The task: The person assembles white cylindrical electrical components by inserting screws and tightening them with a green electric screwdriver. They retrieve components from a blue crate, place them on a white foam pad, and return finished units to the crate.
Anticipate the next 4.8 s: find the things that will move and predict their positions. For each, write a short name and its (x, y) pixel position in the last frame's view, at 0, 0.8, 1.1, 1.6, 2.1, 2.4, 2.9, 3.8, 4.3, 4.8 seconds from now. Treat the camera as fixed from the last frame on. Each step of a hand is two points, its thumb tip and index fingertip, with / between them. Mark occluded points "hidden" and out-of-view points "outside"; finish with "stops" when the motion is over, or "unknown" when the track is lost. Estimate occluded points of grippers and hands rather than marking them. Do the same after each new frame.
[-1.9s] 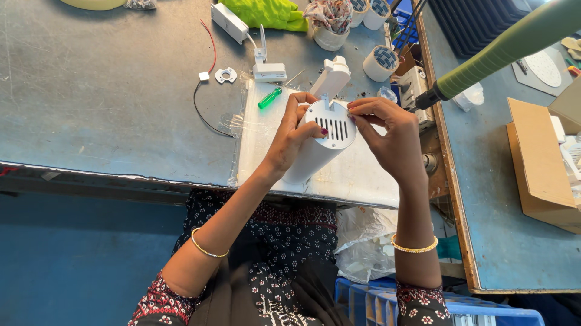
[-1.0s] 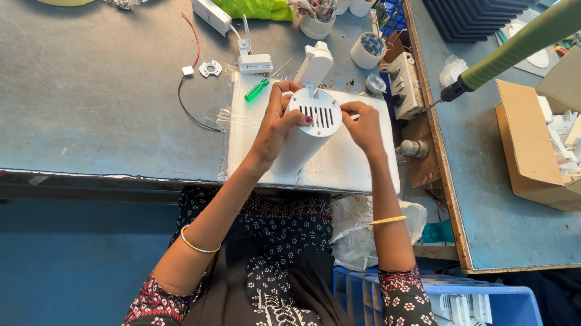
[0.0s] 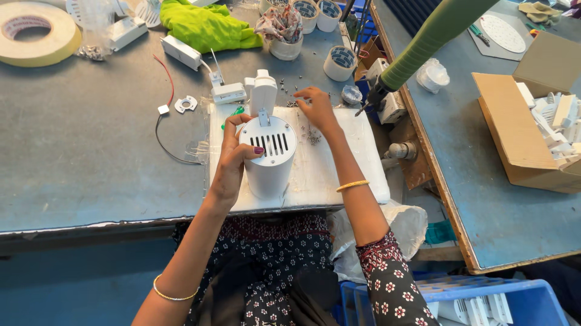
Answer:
white cylindrical track light: (269, 152) (272, 151) (272, 150) (276, 149) (280, 149) (281, 150) (284, 152) (280, 148) (279, 147) (284, 150)
small silver screw: hidden hidden hidden (306, 125) (292, 149) (288, 155) (289, 157) (286, 152) stops
left hand: (257, 151)/(252, 120) (262, 147)/(257, 116) (262, 147)/(257, 115) (267, 146)/(261, 116) (276, 145)/(269, 117) (279, 144)/(272, 116) (280, 146)/(275, 116) (270, 142)/(264, 114) (272, 143)/(267, 116) (279, 139)/(273, 113)
right hand: (293, 98)/(290, 92) (305, 120)/(305, 118) (318, 121)/(314, 119) (306, 125)/(307, 123) (306, 153)/(303, 144) (299, 160)/(295, 150) (304, 167)/(298, 158) (304, 124)/(303, 120) (304, 123)/(303, 119) (279, 121)/(270, 112)

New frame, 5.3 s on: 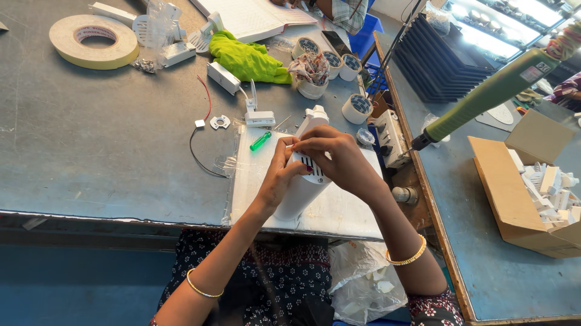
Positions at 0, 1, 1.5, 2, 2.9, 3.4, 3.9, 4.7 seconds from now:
green electric screwdriver: (490, 95) (490, 95) (490, 95) (470, 92) (424, 56) (389, 48) (380, 46) (370, 44)
small silver screw: (292, 149) (294, 145) (297, 149) (297, 149) (303, 144) (301, 145) (298, 151) (298, 151)
left hand: (304, 167)/(300, 144) (302, 162)/(299, 139) (302, 164)/(297, 140) (305, 161)/(307, 141) (297, 146)/(300, 138) (299, 149)/(303, 139) (309, 163)/(308, 136) (309, 162)/(310, 135)
right hand: (303, 155)/(293, 148) (315, 152)/(292, 141) (448, 115)/(489, 105) (476, 95)/(464, 88) (473, 54)/(394, 48) (443, 39)/(372, 41) (434, 43)/(365, 46) (422, 37)/(358, 46)

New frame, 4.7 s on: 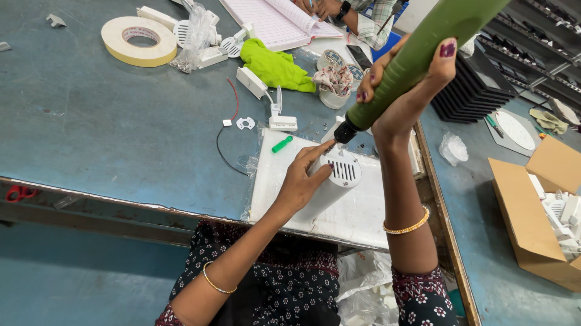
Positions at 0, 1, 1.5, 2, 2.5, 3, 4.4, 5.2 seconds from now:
green electric screwdriver: (418, 59) (429, 70) (466, 81) (466, 85) (483, 76) (480, 80) hidden (478, 155)
left hand: (330, 169)/(333, 142) (328, 167)/(319, 141) (324, 166)/(317, 143) (325, 167)/(318, 144) (325, 173)/(316, 145) stops
right hand: (458, 56)/(392, 61) (471, 60)/(404, 62) (500, 75)/(433, 72) (504, 82)/(435, 78) (434, 76)/(438, 88) (426, 77)/(430, 84) (420, 110)/(426, 104) (423, 107)/(424, 102)

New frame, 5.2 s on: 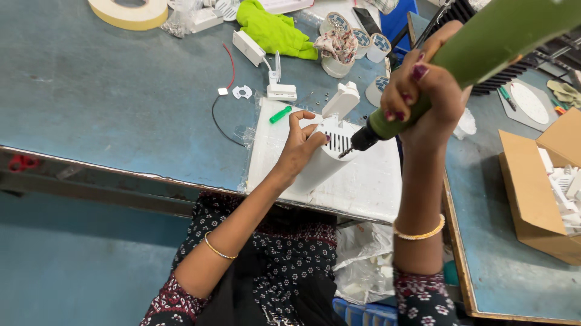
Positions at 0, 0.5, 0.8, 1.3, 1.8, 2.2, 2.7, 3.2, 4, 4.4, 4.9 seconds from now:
white cylindrical track light: (327, 154) (328, 145) (325, 143) (326, 146) (328, 158) (321, 161) (305, 193) (395, 260) outside outside outside
green electric screwdriver: (472, 56) (469, 110) (449, 100) stops
left hand: (325, 137)/(312, 117) (359, 86)/(352, 58) (376, 84)/(373, 101) (369, 93)/(360, 100) (361, 139)/(367, 121) (330, 151)/(331, 139) (291, 226)/(296, 210) (256, 249)/(270, 240) (261, 232)/(263, 229) (269, 207)/(272, 199) (265, 199)/(266, 190)
right hand: (428, 67)/(430, 62) (475, 89)/(471, 90) (370, 146)/(409, 139) (302, 157)/(354, 147) (290, 170)/(334, 153) (269, 174)/(312, 143) (316, 199)/(275, 185) (392, 285)/(380, 265) outside outside/(393, 316) outside/(416, 318)

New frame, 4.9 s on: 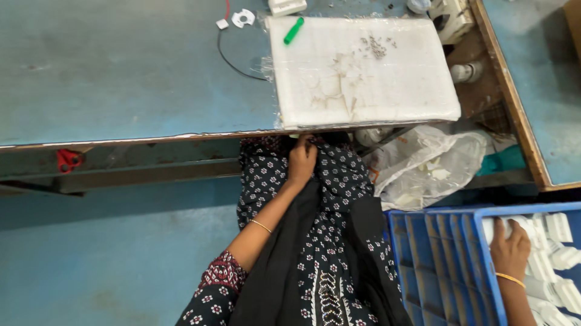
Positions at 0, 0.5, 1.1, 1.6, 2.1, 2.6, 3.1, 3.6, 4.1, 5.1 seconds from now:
white track adapter with vented cap and driver: outside outside outside outside outside outside outside (123, 18) outside (136, 5)
LED chip with red and black wires: (222, 24) (222, 24) (222, 24) (222, 24) (222, 24) (222, 24) (222, 24) (222, 24) (222, 24) (240, 27)
left hand: (314, 142)/(312, 131) (307, 138)/(304, 130) (259, 151)/(249, 147) (249, 157)/(239, 150) (282, 108)/(284, 94) (297, 19)/outside (223, 10)/outside (91, 27)/(111, 22) (148, 39)/(129, 16) (245, 34)/(236, 27)
right hand: (498, 229)/(497, 215) (438, 174)/(446, 166) (347, 138)/(351, 127) (355, 199)/(356, 184) (395, 96)/(381, 111) (384, 95)/(381, 111) stops

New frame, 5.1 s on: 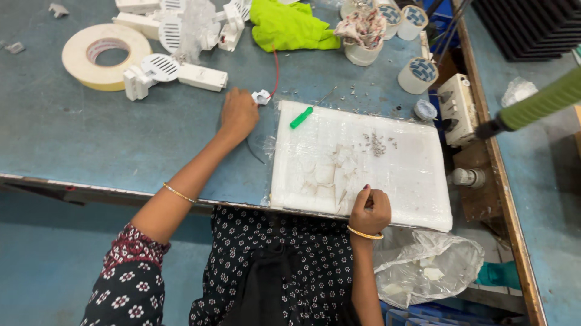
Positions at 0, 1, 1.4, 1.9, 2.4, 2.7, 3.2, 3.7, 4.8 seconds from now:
LED chip with red and black wires: (253, 97) (273, 42) (354, 52) (352, 73) (350, 70) (350, 70) (350, 70) hidden hidden
white plastic LED holder ring: (261, 97) (280, 44) (355, 54) (353, 76) (349, 73) (349, 73) (349, 73) hidden hidden
left hand: (257, 102)/(250, 95) (283, 49)/(278, 37) (358, 54)/(360, 47) (359, 74)/(362, 70) (384, 84)/(381, 69) (386, 103)/(393, 96) (390, 106)/(392, 114) (375, 126)/(375, 108) unknown
right hand: (368, 187)/(364, 199) (364, 189)/(362, 203) (364, 192)/(361, 205) (364, 194)/(361, 207) (365, 193)/(363, 206) (366, 193)/(363, 206) (366, 191)/(364, 203) (361, 209)/(353, 212) (304, 216)/(306, 216)

